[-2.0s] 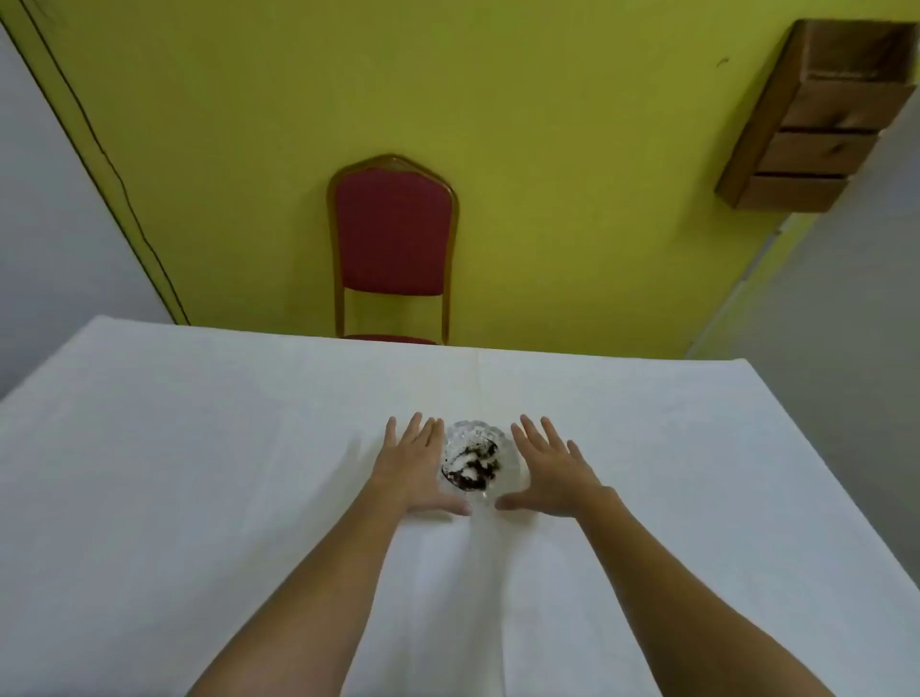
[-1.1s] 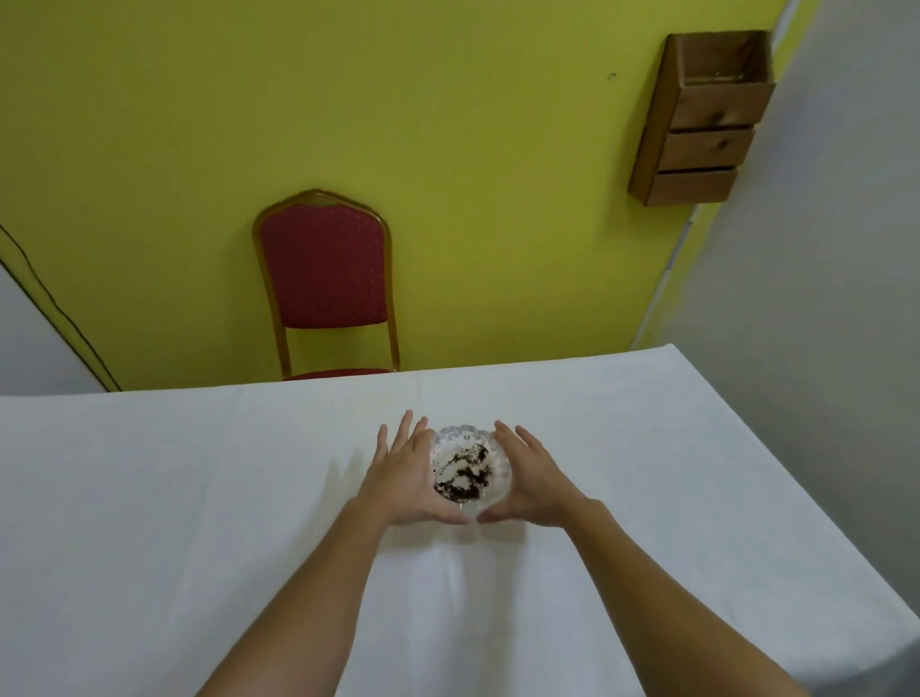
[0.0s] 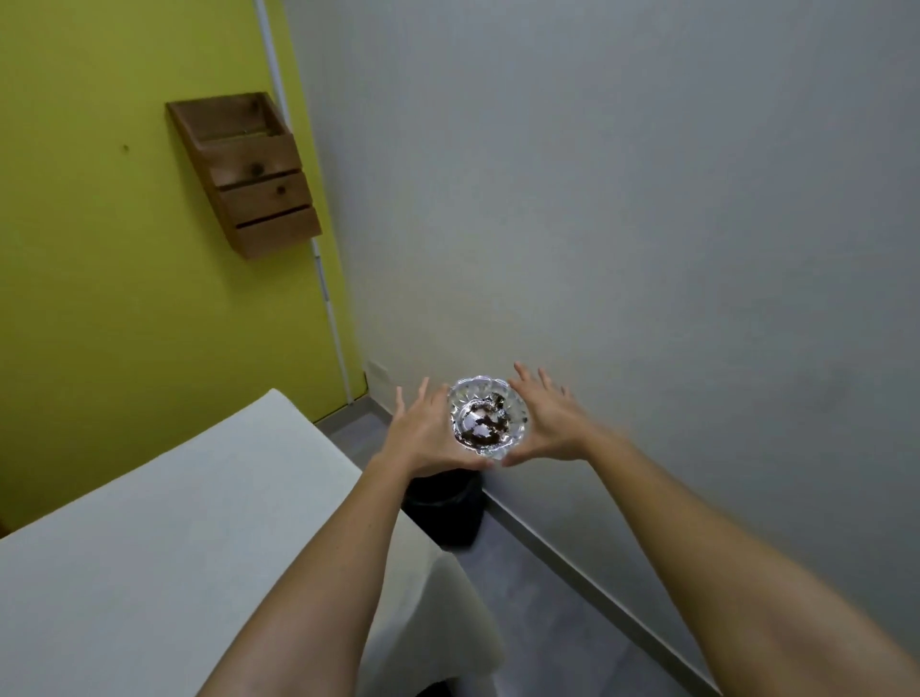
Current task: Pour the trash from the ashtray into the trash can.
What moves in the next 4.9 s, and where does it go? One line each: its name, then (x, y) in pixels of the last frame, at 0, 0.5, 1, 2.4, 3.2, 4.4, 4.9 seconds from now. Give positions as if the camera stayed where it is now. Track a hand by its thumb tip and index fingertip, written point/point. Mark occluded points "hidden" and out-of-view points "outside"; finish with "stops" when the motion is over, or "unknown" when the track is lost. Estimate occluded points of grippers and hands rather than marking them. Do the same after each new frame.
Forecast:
clear glass ashtray: (486, 417) (466, 356) (465, 361) (445, 460) (445, 465) (454, 487) (454, 474)
left hand: (497, 462)/(452, 382) (478, 384)/(436, 332) (479, 383)/(437, 344) (459, 476)/(423, 455) (459, 479)/(423, 459) (454, 495)/(406, 494) (455, 493)/(407, 494)
right hand: (498, 462)/(507, 371) (478, 388)/(482, 326) (480, 387)/(471, 339) (461, 477)/(443, 444) (450, 455)/(446, 451) (462, 481)/(459, 482) (460, 468)/(458, 469)

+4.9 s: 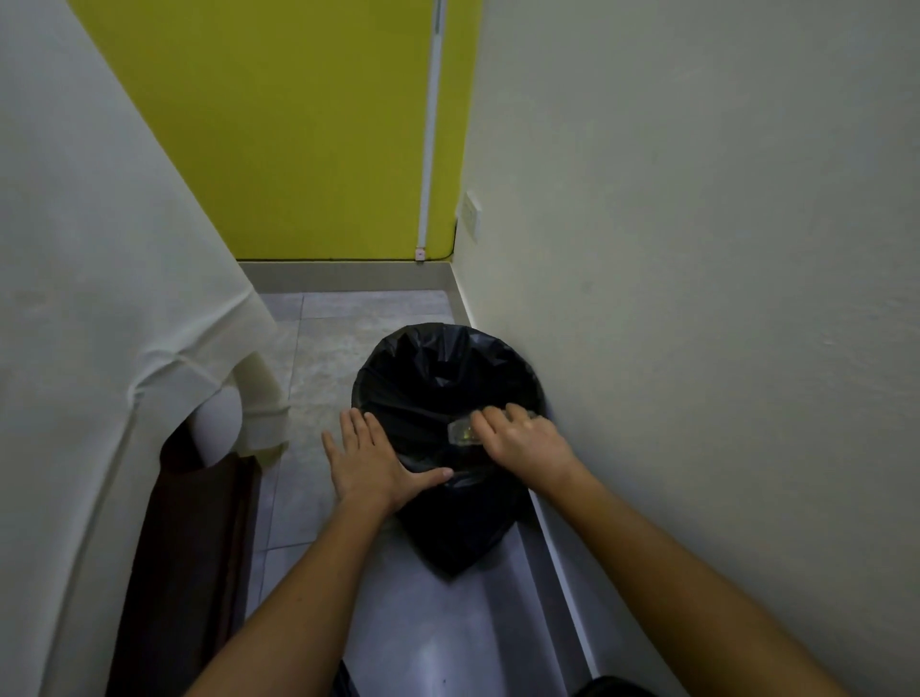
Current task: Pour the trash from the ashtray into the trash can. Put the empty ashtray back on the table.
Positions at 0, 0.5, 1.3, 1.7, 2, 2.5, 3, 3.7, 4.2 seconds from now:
clear glass ashtray: (474, 430) (483, 460) (474, 427) (500, 403) (505, 401) (536, 319) outside hidden hidden
left hand: (451, 469)/(360, 409) (456, 471)/(364, 410) (458, 463)/(363, 407) (456, 437)/(376, 393) (506, 462)/(452, 363) (545, 372)/(482, 278) outside unknown
right hand: (495, 423)/(490, 424) (492, 439)/(491, 442) (498, 420)/(493, 420) (526, 395)/(520, 379) (517, 402)/(525, 390) (560, 378)/(552, 288) unknown

